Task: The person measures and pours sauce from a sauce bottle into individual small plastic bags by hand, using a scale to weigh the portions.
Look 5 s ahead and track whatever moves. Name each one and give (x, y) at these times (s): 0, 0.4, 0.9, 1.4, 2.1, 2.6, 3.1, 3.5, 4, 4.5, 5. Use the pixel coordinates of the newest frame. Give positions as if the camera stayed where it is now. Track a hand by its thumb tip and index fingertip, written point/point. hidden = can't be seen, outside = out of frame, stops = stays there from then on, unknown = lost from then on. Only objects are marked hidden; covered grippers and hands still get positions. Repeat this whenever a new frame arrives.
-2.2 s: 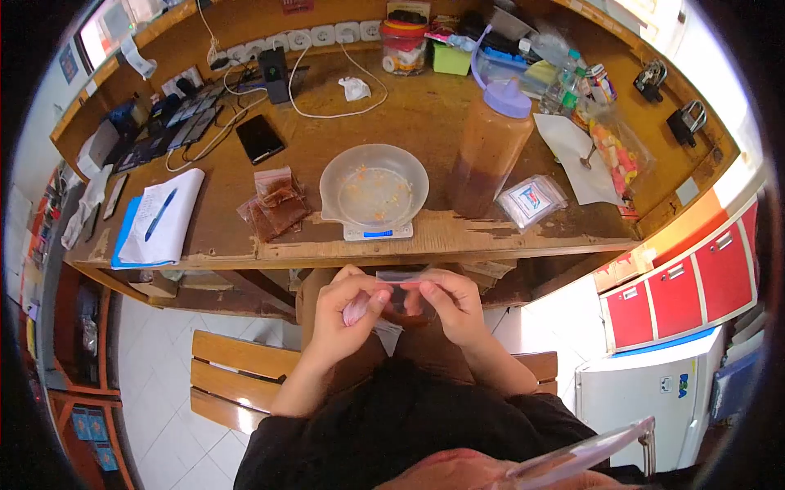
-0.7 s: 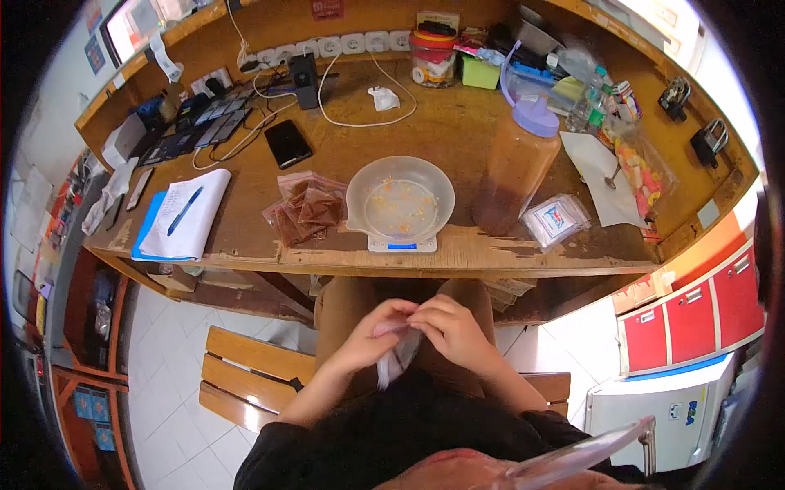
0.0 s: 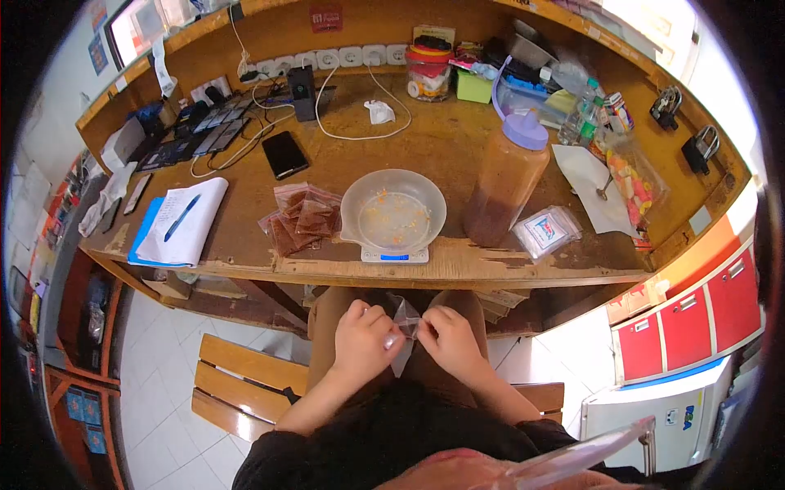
sauce squeeze bottle with purple cap: (505, 181) (505, 181) (501, 181) (512, 201) (497, 195) (509, 180) (506, 180) stops
bunch of empty small plastic bags: (394, 347) (407, 351) (395, 307) (385, 305) (387, 268) (407, 230) (399, 355) (398, 349) (413, 353) (401, 295) (373, 283)
small zip bag of sauce: (406, 321) (421, 330) (409, 281) (410, 280) (414, 256) (440, 221) stops
small zip bag of sauce: hidden hidden hidden hidden hidden hidden hidden (418, 313) (407, 307) (436, 269) (428, 264)
left hand: (395, 333)/(390, 332) (418, 344)/(423, 318) (421, 303)/(413, 240) (410, 291)/(418, 213) (410, 249)/(413, 179) (430, 224)/(434, 163) (415, 347)/(427, 305) (417, 333)/(416, 323) (420, 342)/(417, 331) (432, 284)/(425, 219) (400, 257)/(410, 187)
right hand: (418, 332)/(423, 326) (427, 338)/(424, 317) (477, 192)/(512, 161) (515, 208)/(505, 186) (497, 213)/(501, 162) (492, 187)/(532, 149) (431, 331)/(432, 322) (423, 334)/(428, 328) (432, 331)/(429, 313) (483, 184)/(516, 147) (510, 183)/(491, 151)

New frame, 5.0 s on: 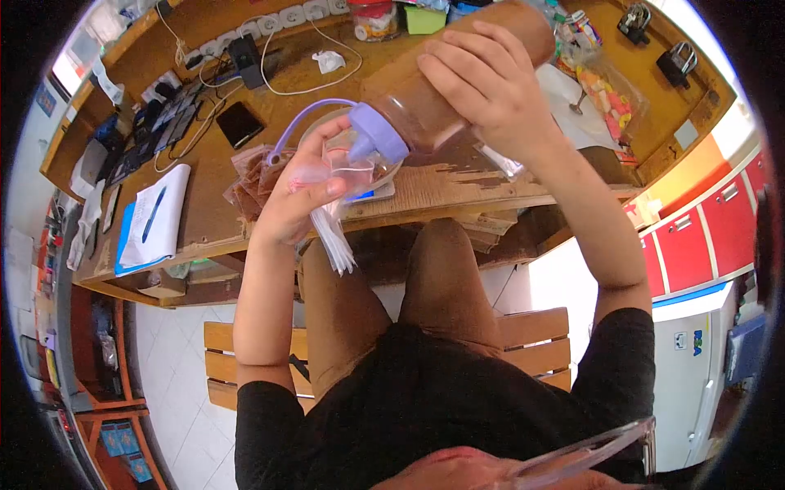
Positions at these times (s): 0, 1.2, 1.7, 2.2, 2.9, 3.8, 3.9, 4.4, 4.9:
sauce squeeze bottle with purple cap: (444, 86) (462, 88) (473, 90) (465, 82) (452, 83) (457, 88) stops
bunch of empty small plastic bags: (325, 223) (304, 181) (372, 184) (353, 163) (341, 138) (363, 290) (358, 284) (351, 292) (363, 307)
small zip bag of sauce: (385, 148) (385, 148) (399, 139) (378, 126) (367, 102) (390, 263) (387, 255) (381, 263) (371, 281)
small zip bag of sauce: (352, 181) (327, 162) (304, 166) stops
left hand: (342, 187)/(350, 118) (323, 155)/(303, 127) (407, 170)/(388, 115) (385, 138)/(369, 98) (389, 128)/(365, 74) (387, 280)/(383, 268) (381, 275)/(379, 269) (368, 267)/(369, 267) (374, 286)/(372, 280)
right hand: (455, 92)/(421, 59) (442, 93)/(481, 56) (449, 103)/(488, 60) (462, 98)/(450, 52) (431, 91)/(465, 46) (396, 263)/(390, 249) (398, 256)/(393, 242) (396, 259)/(386, 257) (383, 277)/(394, 273)

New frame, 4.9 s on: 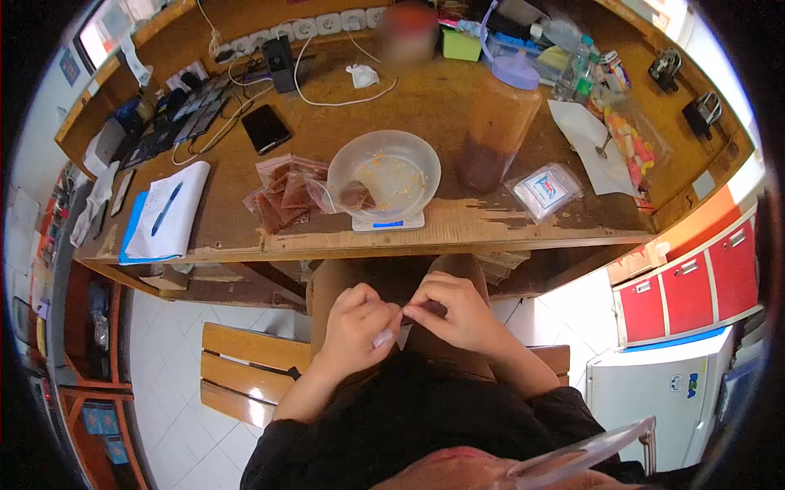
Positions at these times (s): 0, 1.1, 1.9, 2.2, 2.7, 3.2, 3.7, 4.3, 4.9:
bunch of empty small plastic bags: (384, 338) (371, 296) (379, 319) (391, 334) (298, 301) (387, 341) (310, 254) (381, 335) (391, 325)
small zip bag of sauce: (404, 318) (296, 189) (296, 189) (296, 189) (296, 189) (296, 189) hidden hidden hidden
small zip bag of sauce: (345, 196) (423, 270) (431, 311) (434, 314) (353, 285) (304, 184) (300, 185) stops
left hand: (398, 318)/(396, 312) (382, 259)/(390, 242) (409, 302)/(408, 301) (416, 315)/(412, 311) (321, 272)/(320, 269) (401, 327)/(409, 265) (317, 244)/(319, 210) (395, 340)/(411, 270) (406, 305)/(395, 291)
right hand: (408, 310)/(420, 307) (424, 288)/(429, 257) (450, 294)/(430, 293) (429, 306)/(426, 304) (416, 309)/(454, 312) (415, 312)/(415, 298) (422, 309)/(418, 298) (414, 320)/(407, 304) (425, 308)/(429, 299)

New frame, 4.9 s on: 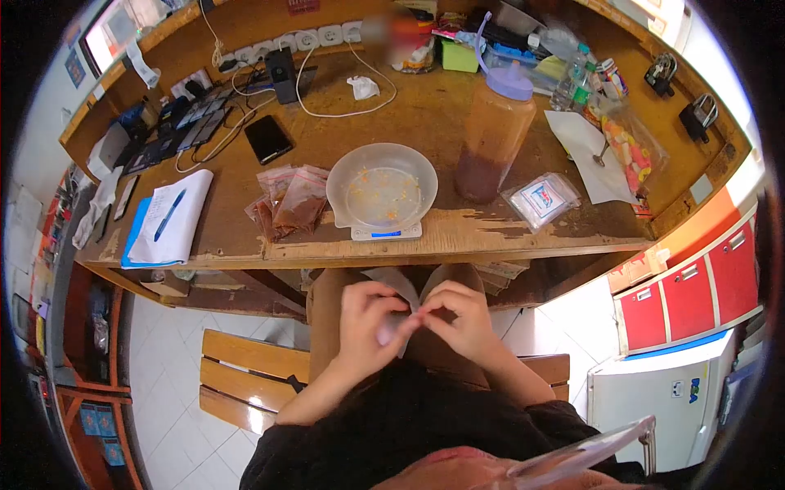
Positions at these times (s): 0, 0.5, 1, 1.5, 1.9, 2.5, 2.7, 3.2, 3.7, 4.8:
sauce squeeze bottle with purple cap: (494, 137) (494, 137) (494, 137) (465, 148) (504, 149) (489, 154) (470, 133) (504, 148) stops
bunch of empty small plastic bags: (388, 332) (387, 327) (405, 326) (364, 290) (372, 282) (363, 261) (364, 213) (391, 325) (378, 325) (414, 317)
small zip bag of sauce: (397, 292) (406, 303) (415, 305) (382, 255) (388, 255) (382, 239) (375, 179) (373, 213) stops
small zip bag of sauce: hidden hidden hidden hidden hidden hidden hidden hidden (414, 278) (435, 285)
left hand: (403, 312)/(392, 299) (392, 314)/(388, 311) (413, 316)/(419, 280) (387, 275)/(383, 200) (387, 245)/(396, 183) (378, 221)/(387, 157) (391, 196)/(375, 129) (410, 297)/(403, 233) (395, 303)/(391, 287) (423, 303)/(439, 254)
right hand: (421, 316)/(425, 307) (422, 310)/(424, 303) (430, 301)/(431, 279) (462, 175)/(494, 120) (509, 156)/(492, 131) (496, 165)/(488, 123) (468, 177)/(493, 109) (442, 271)/(453, 237) (433, 304)/(436, 296) (441, 290)/(438, 266)

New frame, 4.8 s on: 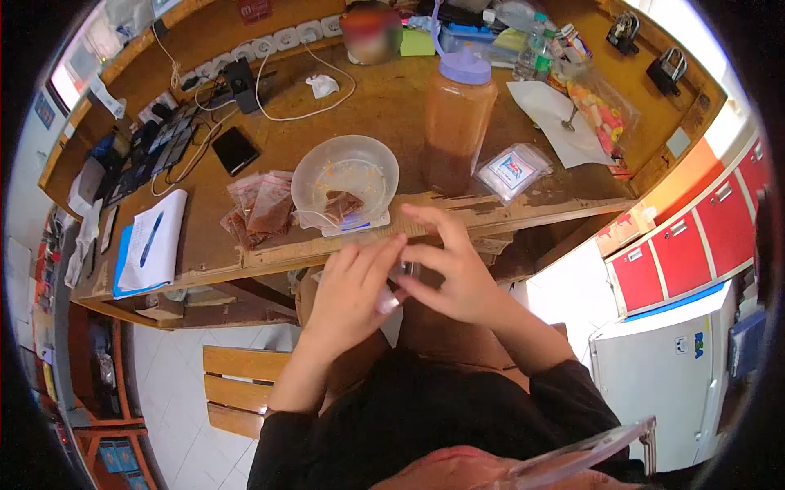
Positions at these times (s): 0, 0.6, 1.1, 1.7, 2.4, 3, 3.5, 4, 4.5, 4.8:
sauce squeeze bottle with purple cap: (457, 125) (427, 135) (452, 118) (411, 132) (456, 120) stops
bunch of empty small plastic bags: (388, 304) (339, 271) (336, 274) (317, 241) (299, 215) (326, 260) (339, 292) (344, 307) (358, 318) (346, 334)
small zip bag of sauce: (335, 209) (335, 209) (335, 209) (335, 209) (335, 209) (358, 233) (381, 270) (383, 289) (380, 300) (375, 311)
small zip bag of sauce: (405, 269) (346, 229) (352, 237) (336, 200) (383, 178) stops
left hand: (396, 289)/(402, 238) (353, 243)/(337, 185) (338, 229)/(348, 165) (322, 183)/(329, 131) (334, 220)/(343, 176) (347, 232)/(341, 205) (366, 273)/(364, 267) (364, 285)/(364, 284) (371, 298)/(369, 292) (361, 308)/(358, 302)
right hand: (412, 274)/(405, 250) (419, 166)/(454, 100) (456, 122)/(435, 104) (436, 148)/(423, 89) (458, 132)/(501, 96) (362, 245)/(364, 227) (389, 266)/(378, 260) (394, 273)/(382, 271) (383, 293)/(382, 286) (376, 298)/(403, 291)

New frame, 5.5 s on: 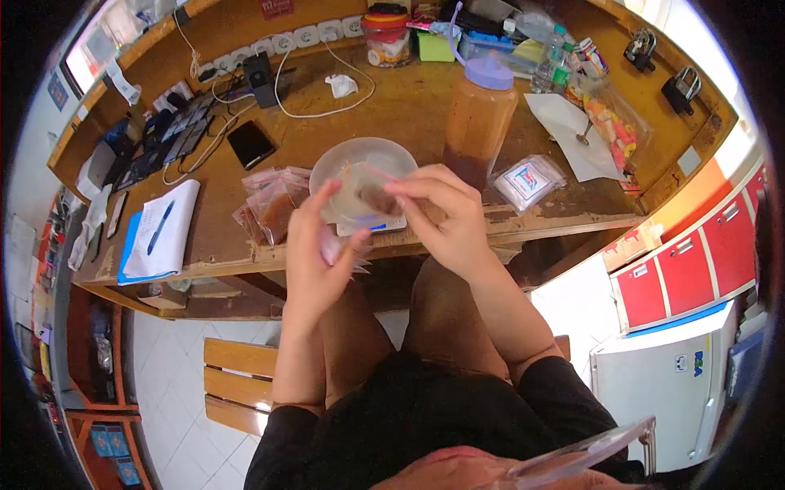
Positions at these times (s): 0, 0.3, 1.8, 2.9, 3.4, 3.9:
bunch of empty small plastic bags: (334, 249) (347, 283) (277, 290) (380, 324) (377, 320) (394, 322)
small zip bag of sauce: (374, 195) (393, 262) (325, 260) (279, 211) stops
small empty clear zip bag: hidden hidden hidden (393, 272) (389, 288) (391, 275)
left hand: (356, 229)/(332, 191) (378, 268)/(375, 261) (290, 259)/(289, 260) (397, 306)/(390, 290) (390, 303)/(389, 296) (404, 310)/(403, 295)
right hand: (405, 200)/(392, 181) (395, 263)/(390, 239) (394, 288)/(433, 294) (402, 308)/(414, 298) (400, 305)/(405, 298) (409, 298)/(398, 278)

